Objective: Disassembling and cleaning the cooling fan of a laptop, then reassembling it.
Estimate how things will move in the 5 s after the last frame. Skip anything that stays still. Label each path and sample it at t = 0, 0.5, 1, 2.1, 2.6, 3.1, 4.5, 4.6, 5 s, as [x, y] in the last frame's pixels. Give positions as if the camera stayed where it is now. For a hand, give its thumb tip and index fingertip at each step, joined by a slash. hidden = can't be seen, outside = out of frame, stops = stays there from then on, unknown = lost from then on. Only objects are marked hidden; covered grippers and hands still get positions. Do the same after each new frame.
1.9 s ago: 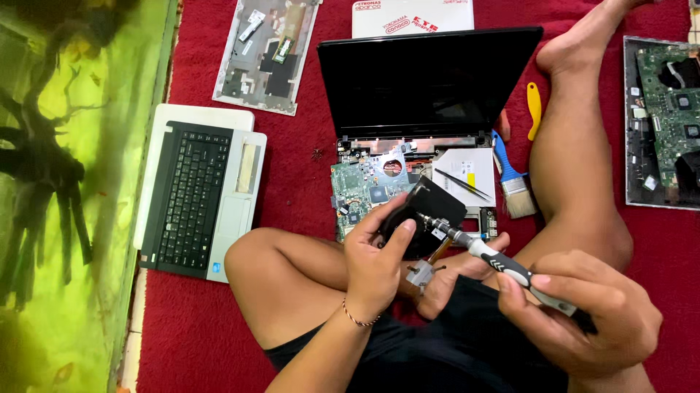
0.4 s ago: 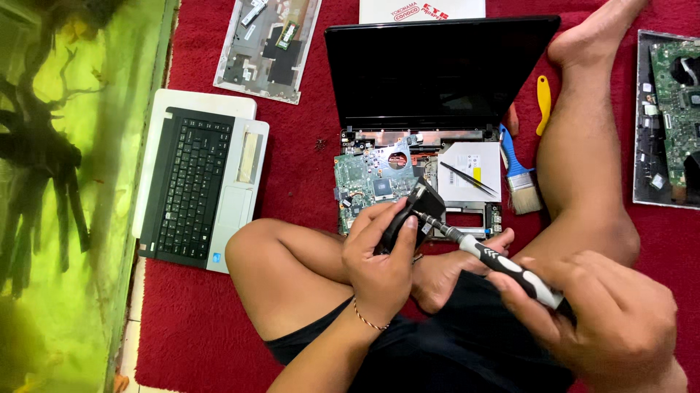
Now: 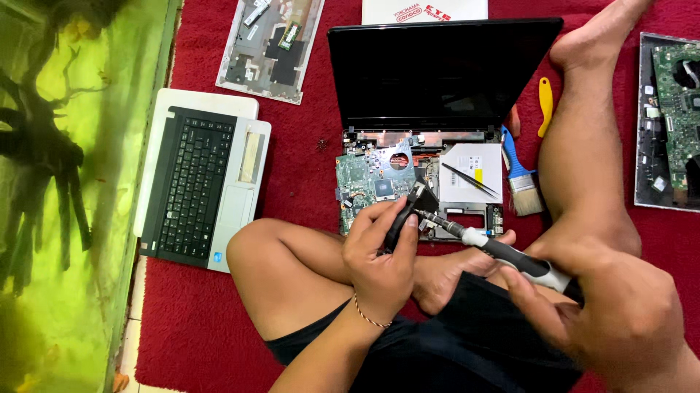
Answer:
black laptop cooling fan with copper heatsink: [409, 214] [405, 212] [401, 212] [395, 211] [397, 212] [401, 213] [403, 216] [408, 221] [411, 223]
black and white screwdriver: [503, 253] [494, 251] [491, 245] [486, 246] [488, 249] [487, 250] [491, 248] [487, 250] [487, 254]
left hand: [409, 217]/[403, 198] [404, 216]/[398, 197] [401, 215]/[394, 196] [396, 214]/[388, 196] [398, 215]/[391, 198] [400, 216]/[394, 199] [401, 217]/[398, 202] [400, 217]/[398, 202] [405, 220]/[405, 205]
right hand: [509, 276]/[544, 253] [508, 266]/[547, 256] [506, 260]/[529, 245] [493, 270]/[524, 250] [496, 265]/[525, 256] [495, 264]/[525, 266] [488, 261]/[525, 261] [483, 272]/[516, 254] [478, 266]/[532, 278]

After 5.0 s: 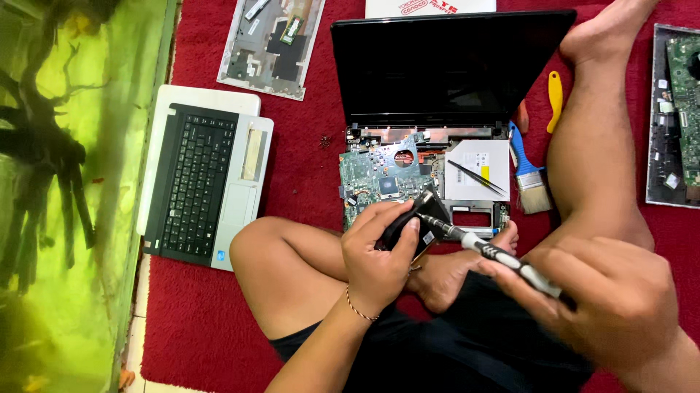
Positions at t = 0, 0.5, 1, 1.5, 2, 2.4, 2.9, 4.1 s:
black laptop cooling fan with copper heatsink: [418, 223] [414, 221] [411, 218] [414, 230] [422, 238] [423, 233] [420, 230] [392, 217]
black and white screwdriver: [497, 255] [495, 254] [495, 254] [523, 260] [529, 265] [505, 283] [501, 280] [491, 250]
left hand: [411, 220]/[411, 204] [411, 220]/[410, 205] [410, 218]/[410, 204] [399, 219]/[400, 204] [406, 228]/[409, 212] [407, 227]/[406, 206] [408, 228]/[408, 211] [399, 222]/[387, 202]
right hand: [487, 268]/[544, 281] [486, 264]/[527, 262] [481, 265]/[522, 263] [526, 276]/[547, 262] [547, 295]/[574, 279] [499, 296]/[542, 293] [492, 290]/[530, 291] [496, 271]/[506, 246]

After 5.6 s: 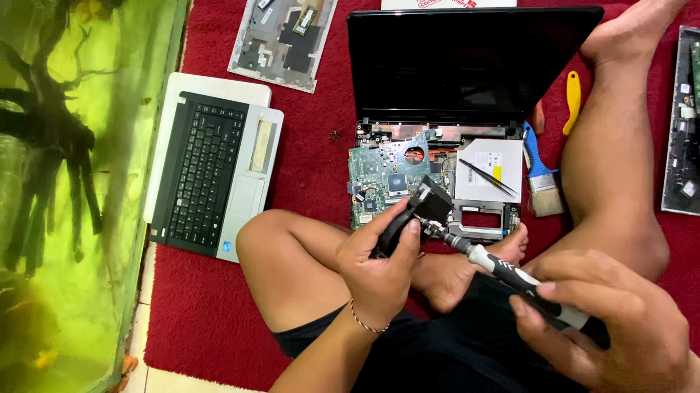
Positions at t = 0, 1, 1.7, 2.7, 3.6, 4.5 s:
black laptop cooling fan with copper heatsink: [413, 216] [431, 246] [434, 249] [434, 250] [431, 246] [422, 242]
black and white screwdriver: [511, 276] [446, 220] [440, 215] [463, 218] [459, 220] [463, 227]
left hand: [413, 223]/[403, 201] [432, 221]/[431, 206] [423, 221]/[430, 209] [424, 224]/[431, 215] [419, 222]/[425, 213] [408, 220]/[412, 209]
right hand: [519, 311]/[548, 285] [454, 226]/[498, 227] [458, 262]/[495, 232] [451, 237]/[509, 216] [452, 233]/[509, 214] [454, 246]/[500, 229]

